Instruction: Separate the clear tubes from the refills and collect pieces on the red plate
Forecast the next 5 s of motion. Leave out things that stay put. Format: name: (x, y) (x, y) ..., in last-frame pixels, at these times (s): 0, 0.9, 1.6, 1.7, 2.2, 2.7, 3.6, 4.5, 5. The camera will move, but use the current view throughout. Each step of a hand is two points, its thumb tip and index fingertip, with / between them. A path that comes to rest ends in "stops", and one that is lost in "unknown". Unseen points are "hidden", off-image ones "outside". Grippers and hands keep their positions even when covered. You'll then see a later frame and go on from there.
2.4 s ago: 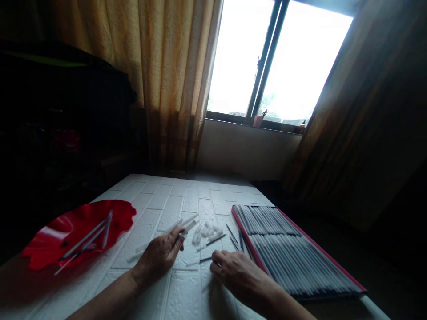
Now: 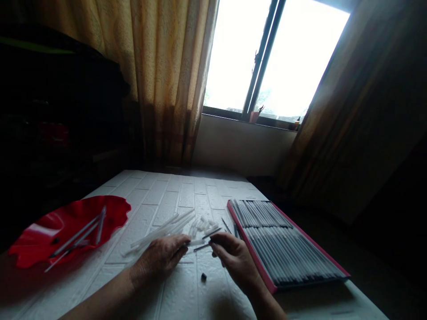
clear pen tube: (196, 242) (198, 248) (198, 248) (198, 248) (200, 251) (200, 254) (197, 256) (203, 256) (210, 235)
left hand: (184, 249)/(191, 244) (188, 251)/(194, 250) (188, 251)/(193, 249) (187, 252)/(193, 249) (187, 254)/(194, 253) (188, 255)/(193, 254) (190, 260)/(197, 254) (196, 228)/(196, 229) (187, 227)/(186, 225)
right hand: (210, 243)/(209, 241) (210, 249)/(205, 248) (213, 249)/(209, 248) (213, 250)/(210, 252) (213, 250)/(211, 256) (212, 250)/(211, 264) (208, 260)/(203, 252) (217, 261)/(216, 267) (223, 247)/(217, 252)

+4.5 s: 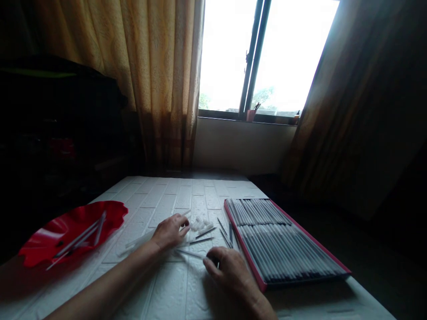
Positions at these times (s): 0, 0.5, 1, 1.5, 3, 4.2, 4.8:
clear pen tube: (193, 254) (199, 233) (197, 235) (192, 242) (187, 255) (306, 234) (302, 238)
small clear pen cap: (186, 226) (178, 222) (177, 225) (173, 226) (175, 247) hidden hidden
left hand: (188, 228)/(189, 229) (177, 226)/(179, 225) (180, 228)/(179, 227) (178, 223)/(174, 222) (182, 242)/(173, 252) (185, 245)/(183, 251) (184, 244)/(182, 252)
right hand: (207, 259)/(207, 265) (211, 244)/(207, 250) (209, 247)/(205, 251) (205, 250)/(202, 257) (198, 263)/(199, 276) (321, 241)/(316, 243) (315, 248)/(311, 250)

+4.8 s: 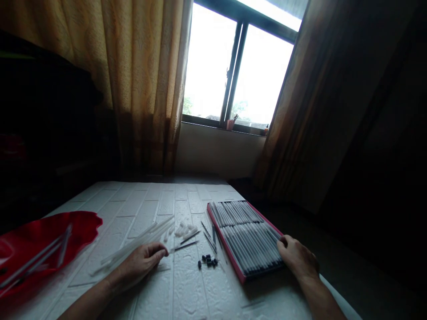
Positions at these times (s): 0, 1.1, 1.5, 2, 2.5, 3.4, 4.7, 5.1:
clear pen tube: hidden hidden (138, 244) (136, 229) (144, 230) (159, 235) (170, 237) (173, 236)
dark pen refill: (185, 245) (185, 245) (177, 247) (178, 240) (181, 226) (189, 221) hidden hidden
left hand: (171, 251)/(168, 259) (139, 233)/(140, 235) (141, 252)/(138, 254) (148, 225)/(147, 221) (148, 221)/(142, 227) (159, 233)/(155, 237) (161, 246)/(169, 239) (161, 247)/(169, 240)
right hand: (282, 240)/(279, 242) (186, 235)/(185, 241) (183, 252)/(180, 252) (184, 240)/(181, 243) (200, 223)/(205, 216) (204, 217)/(205, 218) (187, 225)/(185, 222) (186, 230)/(188, 227)

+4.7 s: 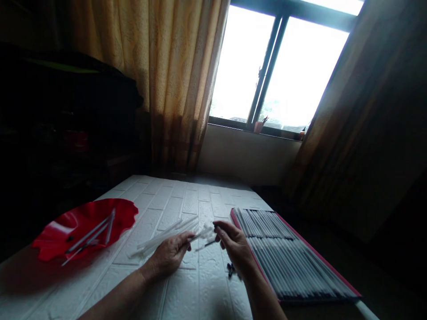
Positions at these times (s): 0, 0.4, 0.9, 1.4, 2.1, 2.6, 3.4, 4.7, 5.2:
clear pen tube: (197, 236) (200, 235) (200, 237) (199, 237) (202, 241) (201, 238) (202, 241) (201, 242) (201, 246)
left hand: (188, 243)/(195, 237) (188, 243)/(195, 238) (188, 245)/(196, 239) (187, 246)/(197, 239) (188, 247)/(199, 242) (185, 245)/(196, 240) (186, 247)/(196, 242) (187, 250)/(197, 244) (191, 249)/(198, 247)
right hand: (216, 227)/(212, 223) (214, 232)/(215, 229) (215, 231)/(216, 230) (213, 234)/(213, 232) (215, 235)/(216, 253) (215, 235)/(212, 236) (216, 232)/(214, 245) (215, 240)/(213, 242) (217, 233)/(216, 243)

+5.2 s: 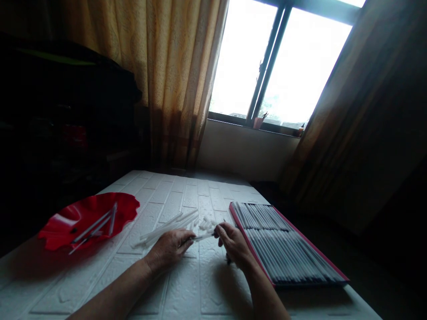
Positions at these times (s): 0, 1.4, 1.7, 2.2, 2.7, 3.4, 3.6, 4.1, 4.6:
clear pen tube: (202, 237) (189, 225) (189, 221) (194, 224) (197, 229) (194, 240) (195, 241) (195, 238) (200, 226)
small clear pen cap: hidden (208, 217) (212, 218) (207, 223) (206, 228) (201, 241) (200, 242) (200, 238) (211, 223)
left hand: (191, 240)/(198, 238) (188, 229)/(190, 226) (188, 226)/(190, 224) (189, 228)/(193, 225) (190, 233)/(193, 229) (186, 241)/(185, 244) (186, 242)/(185, 246) (186, 241)/(186, 245) (191, 232)/(193, 229)
right hand: (216, 225)/(215, 235) (209, 220)/(208, 220) (211, 218)/(208, 217) (207, 228)/(205, 224) (206, 230)/(202, 228) (200, 242)/(200, 251) (199, 244)/(199, 252) (198, 243)/(198, 250) (212, 221)/(210, 223)

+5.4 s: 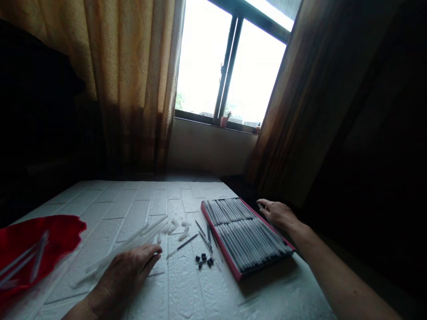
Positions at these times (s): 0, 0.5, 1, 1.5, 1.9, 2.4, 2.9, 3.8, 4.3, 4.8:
clear pen tube: hidden hidden hidden hidden (121, 249) (134, 227) (153, 230) (153, 234) (157, 237) (157, 238)
dark pen refill: (209, 235) (209, 235) (209, 235) (209, 235) (209, 235) (209, 235) (205, 229) (197, 215) (189, 215) (180, 222)
left hand: (158, 253)/(161, 255) (156, 254)/(158, 258) (153, 252)/(155, 258) (124, 237)/(126, 238) (129, 251)/(128, 249) (135, 231)/(135, 225) (150, 241)/(151, 237) (146, 246)/(155, 235) (147, 247)/(156, 237) (150, 248)/(157, 239)
right hand: (260, 209)/(255, 203) (261, 219)/(257, 214) (258, 216)/(255, 212) (193, 216)/(190, 219) (190, 224)/(186, 225) (204, 216)/(201, 216) (205, 230)/(202, 230) (199, 209)/(196, 211) (196, 211)/(192, 213) (187, 217)/(181, 220)

